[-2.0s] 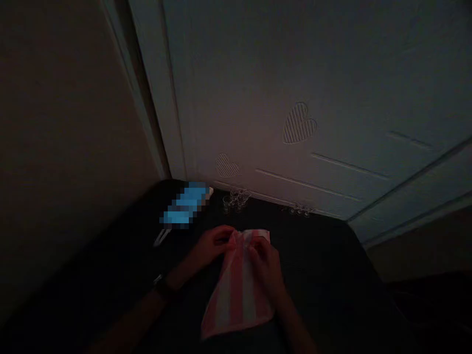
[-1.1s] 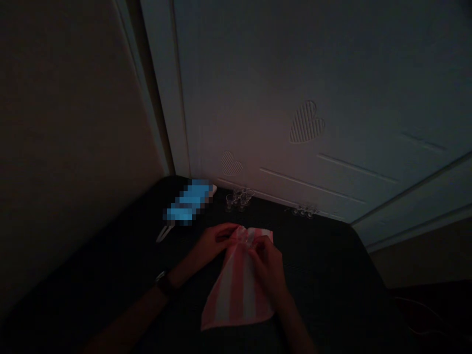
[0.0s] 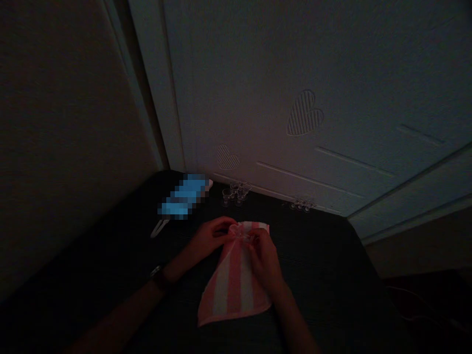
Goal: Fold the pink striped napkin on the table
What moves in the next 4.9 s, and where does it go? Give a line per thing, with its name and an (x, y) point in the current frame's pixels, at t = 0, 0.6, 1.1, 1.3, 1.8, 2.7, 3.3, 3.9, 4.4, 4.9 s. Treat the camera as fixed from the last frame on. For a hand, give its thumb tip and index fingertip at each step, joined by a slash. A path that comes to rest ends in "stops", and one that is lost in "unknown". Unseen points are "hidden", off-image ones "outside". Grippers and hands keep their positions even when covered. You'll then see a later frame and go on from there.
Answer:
pink and white striped napkin: (237, 275) (238, 265) (236, 267) (240, 262) stops
small clear glass: (246, 236) (246, 234) (250, 234) (251, 238) (253, 238) (254, 237) (255, 238) (255, 240) (249, 253) (251, 247)
left hand: (234, 237)/(237, 226) (225, 224)/(230, 217) (226, 231)/(236, 227) (226, 232)/(236, 228) (226, 234)/(236, 228) (226, 236)/(237, 228) (229, 237)/(238, 227) (231, 243)/(242, 229) stops
right hand: (250, 244)/(248, 235) (250, 242)/(249, 238) (254, 241)/(252, 235) (256, 243)/(252, 239) (259, 236)/(258, 240) (257, 238)/(256, 242) (259, 237)/(257, 242) (260, 237)/(257, 233) (253, 250)/(247, 245) (248, 257)/(241, 259)

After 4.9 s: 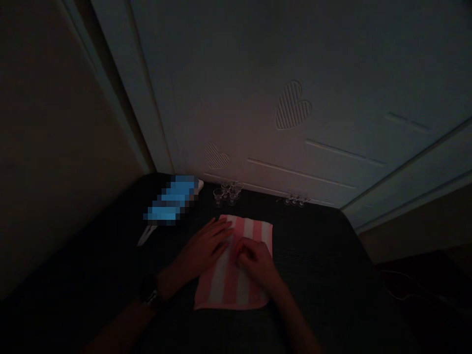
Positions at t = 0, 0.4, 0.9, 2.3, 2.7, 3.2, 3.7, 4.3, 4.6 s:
small clear glass: (245, 247) (247, 242) (248, 229) (249, 225) (248, 225) (250, 224) (244, 238) (251, 231) (251, 231)
right hand: (243, 258)/(236, 261) (255, 238)/(251, 236) (249, 234)/(247, 230) (254, 228)/(255, 228) (254, 227)/(254, 227) (256, 227)/(256, 229) (250, 238)/(251, 239) (254, 234)/(253, 236) (253, 235)/(253, 237)

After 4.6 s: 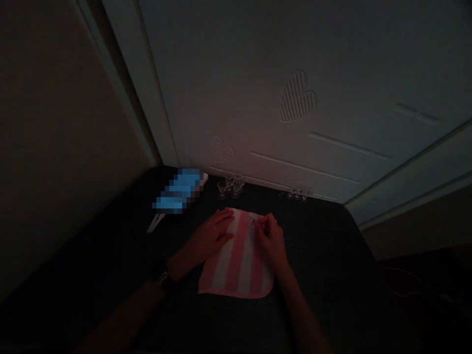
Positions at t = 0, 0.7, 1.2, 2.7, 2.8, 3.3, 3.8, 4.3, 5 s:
small clear glass: (254, 222) (254, 219) (251, 219) (250, 229) (251, 229) (246, 238) (238, 253) (239, 245) (238, 264)
right hand: (257, 226)/(257, 227) (256, 224)/(256, 225) (254, 222)/(255, 222) (253, 229)/(255, 232) (254, 231)/(255, 233) (251, 239)/(251, 241) (243, 247)/(244, 250) (239, 241)/(243, 249) (236, 253)/(243, 261)

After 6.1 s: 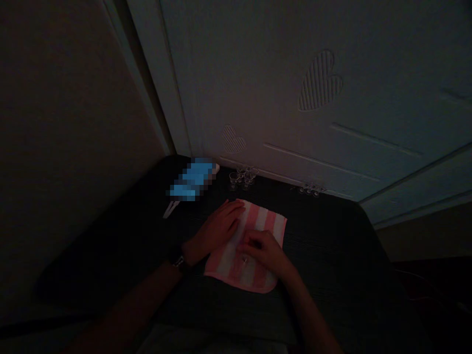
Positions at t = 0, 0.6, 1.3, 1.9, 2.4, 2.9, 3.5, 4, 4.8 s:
small clear glass: (244, 258) (252, 227) (256, 222) (261, 216) (265, 212) (266, 214) (257, 232) (260, 229) (262, 220)
right hand: (238, 247)/(247, 253) (253, 228)/(257, 230) (257, 221)/(259, 224) (264, 217)/(265, 219) (268, 214)/(268, 218) (265, 217)/(261, 212) (257, 232)/(253, 234) (258, 230)/(255, 231) (264, 225)/(265, 223)

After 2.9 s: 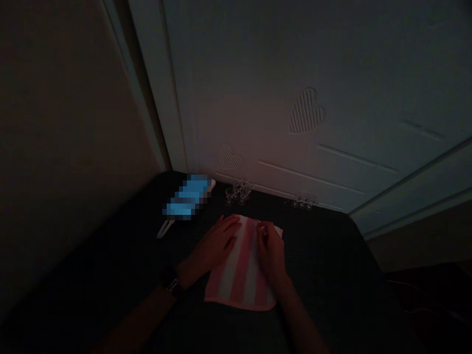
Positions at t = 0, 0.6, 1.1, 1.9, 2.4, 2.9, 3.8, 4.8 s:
small clear glass: (263, 230) (254, 249) (257, 247) (258, 236) (259, 231) (259, 238) hidden (253, 230)
left hand: (233, 238)/(245, 226) (233, 238)/(244, 226) (234, 237)/(245, 226) (234, 239)/(246, 228) (234, 238)/(245, 228) (234, 241)/(244, 231) (214, 324)/(239, 305) (214, 325)/(240, 302)
right hand: (262, 233)/(257, 229) (254, 249)/(250, 252) (255, 247)/(252, 249) (261, 242)/(262, 239) (262, 232)/(263, 232) (259, 241)/(262, 234) (254, 236)/(254, 233) (254, 230)/(253, 229)

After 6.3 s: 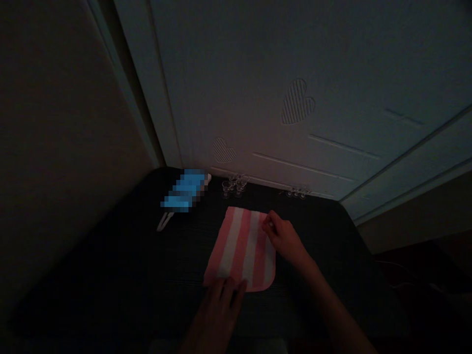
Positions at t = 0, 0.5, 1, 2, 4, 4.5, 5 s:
small clear glass: (263, 225) (270, 233) hidden hidden hidden hidden hidden
left hand: (223, 305)/(244, 283) (226, 307)/(246, 285) (247, 316)/(265, 298) (236, 314)/(262, 299) unknown
right hand: (264, 225)/(263, 226) (270, 232)/(269, 232) (265, 279)/(263, 280) (264, 244)/(262, 244) (266, 239)/(264, 243) (264, 235)/(262, 233) (271, 205)/(271, 208)

